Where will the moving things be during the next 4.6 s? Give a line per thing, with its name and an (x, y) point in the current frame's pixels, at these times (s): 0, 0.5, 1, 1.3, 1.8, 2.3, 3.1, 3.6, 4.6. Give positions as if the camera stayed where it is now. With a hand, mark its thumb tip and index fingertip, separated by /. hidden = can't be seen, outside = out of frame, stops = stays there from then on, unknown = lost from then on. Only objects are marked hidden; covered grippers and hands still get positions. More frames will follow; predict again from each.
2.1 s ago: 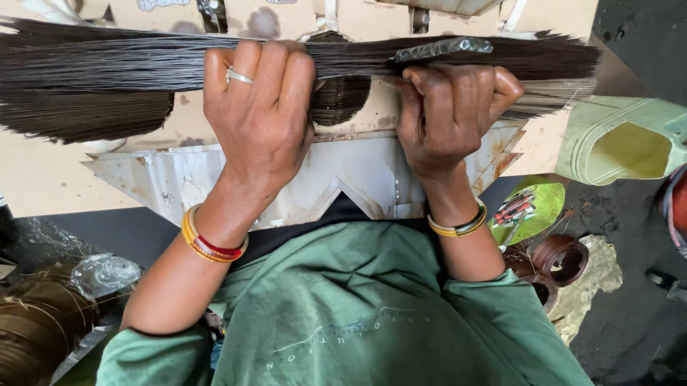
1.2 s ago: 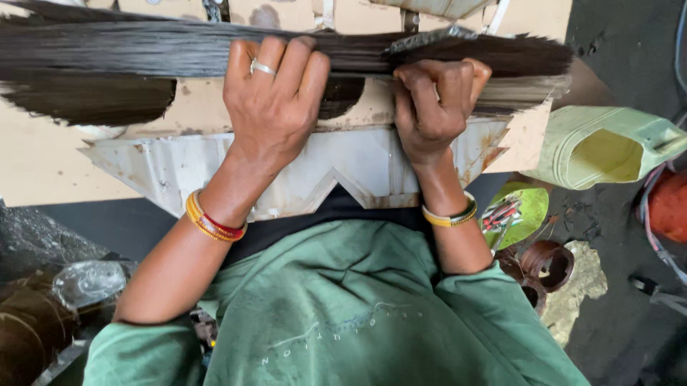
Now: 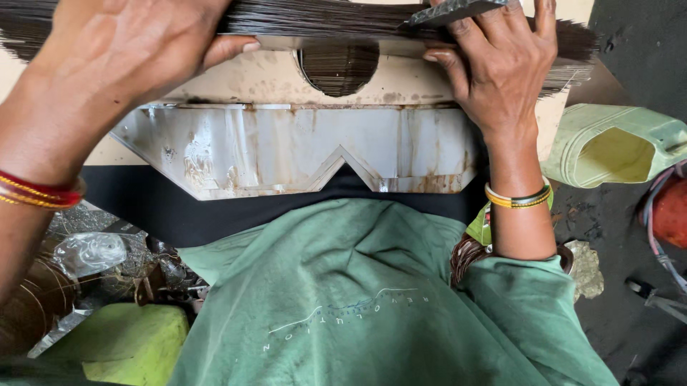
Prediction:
thin notched steel sheet: (341, 131) (341, 131) (341, 131) (340, 126) (339, 131) (351, 147) (403, 115) (434, 90) (381, 135)
left hand: (238, 46)/(203, 2) (281, 50)/outside unknown
right hand: (435, 59)/(448, 16) (445, 60)/(457, 22) (431, 74)/(457, 24) (362, 161)/(380, 99) (360, 176)/(380, 105) (358, 195)/(392, 123) (584, 120)/(575, 119) (619, 101)/(638, 90) (461, 98)/(506, 74)

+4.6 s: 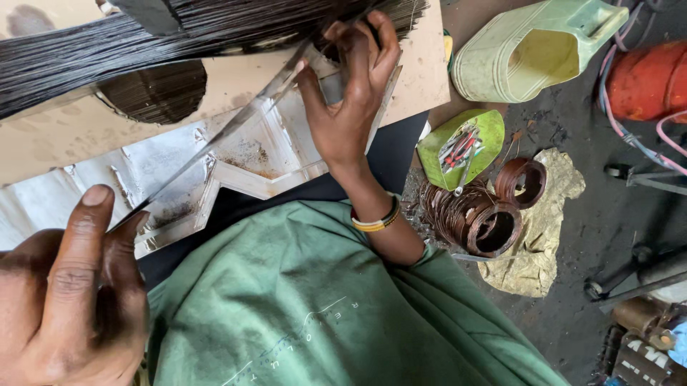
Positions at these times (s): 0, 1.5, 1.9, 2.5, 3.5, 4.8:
thin notched steel sheet: (204, 152) (215, 71) (214, 70) (207, 54) (114, 70) hidden
left hand: (108, 249)/(93, 209) (158, 109)/(159, 62) (168, 111)/(164, 61) (163, 93)/(157, 54) (50, 110)/(28, 111) (67, 103)/(42, 71)
right hand: (309, 72)/(335, 33) outside unknown

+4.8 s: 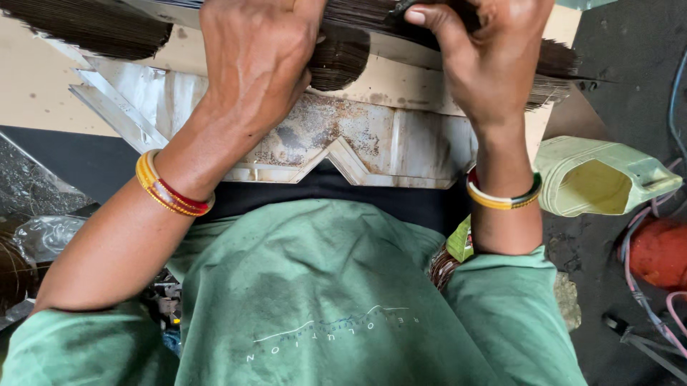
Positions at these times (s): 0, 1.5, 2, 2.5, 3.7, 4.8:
knife with black taped handle: (406, 7) (411, 91) (448, 5) stops
thin notched steel sheet: (343, 120) (343, 120) (343, 120) (343, 120) (350, 117) (351, 150)
left hand: (292, 44)/(305, 16) (289, 32)/(308, 14) (288, 29)/(309, 7) (250, 33)/outside (322, 167)/(322, 80) (289, 147)/(318, 124)
right hand: (421, 18)/(445, 7) (424, 91)/(416, 93) (468, 13)/(477, 19) (477, 78)/(453, 40) (366, 156)/(387, 95) (358, 161)/(394, 142)

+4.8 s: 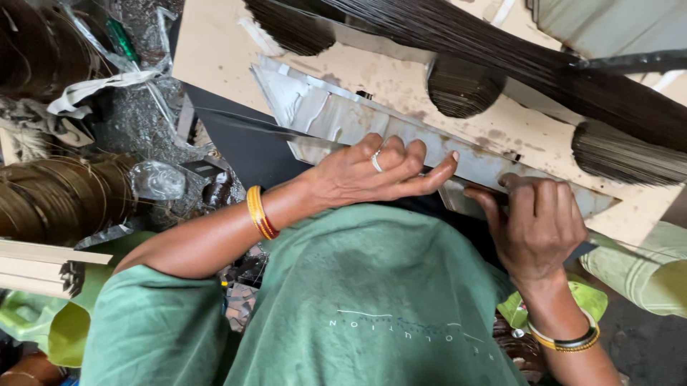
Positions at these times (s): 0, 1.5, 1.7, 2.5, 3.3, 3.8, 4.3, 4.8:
thin notched steel sheet: (456, 178) (466, 71) (475, 75) (515, 68) hidden hidden hidden hidden
thin notched steel sheet: (472, 163) (472, 163) (472, 163) (472, 163) (472, 163) (472, 163) (472, 163) (442, 156)
right hand: (464, 189)/(508, 182) (499, 110)/(520, 111) (513, 117)/(538, 115) (537, 90)/(562, 87) (566, 136)/(649, 94) (575, 146)/(615, 100) (556, 156)/(619, 110) (454, 185)/(483, 140)

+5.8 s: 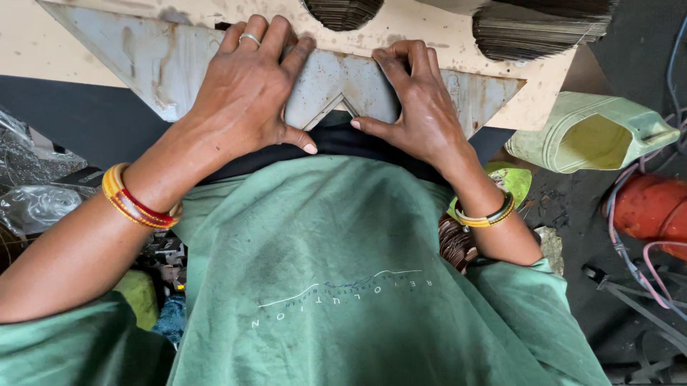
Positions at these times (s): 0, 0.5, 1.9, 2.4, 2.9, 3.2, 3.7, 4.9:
thin notched steel sheet: (341, 75) (347, 73) outside outside outside outside outside hidden
left hand: (304, 153)/(304, 38) (329, 132)/(326, 16) outside outside outside outside outside outside

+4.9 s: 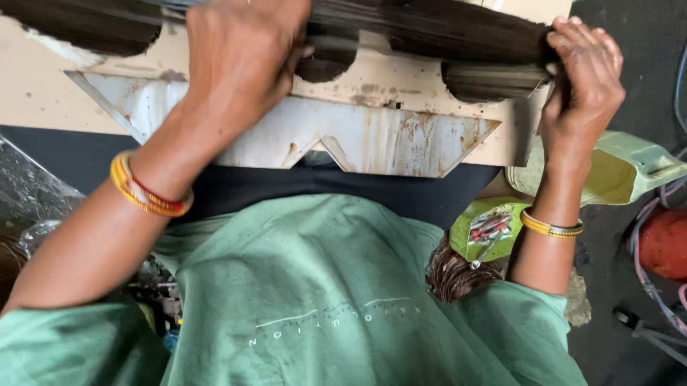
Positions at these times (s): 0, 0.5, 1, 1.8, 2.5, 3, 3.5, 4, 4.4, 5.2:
knife with black taped handle: hidden hidden (542, 84) (407, 61) (528, 131) outside (449, 0) (449, 0) hidden hidden
right hand: (572, 71)/(555, 43) (530, 59)/(559, 37) (531, 76)/(532, 75) (427, 61)/(421, 61) (558, 111)/(568, 125) (426, 7)/outside (442, 58)/(414, 31) (400, 68)/(372, 50) (385, 110)/(389, 68) (338, 152)/(365, 98)

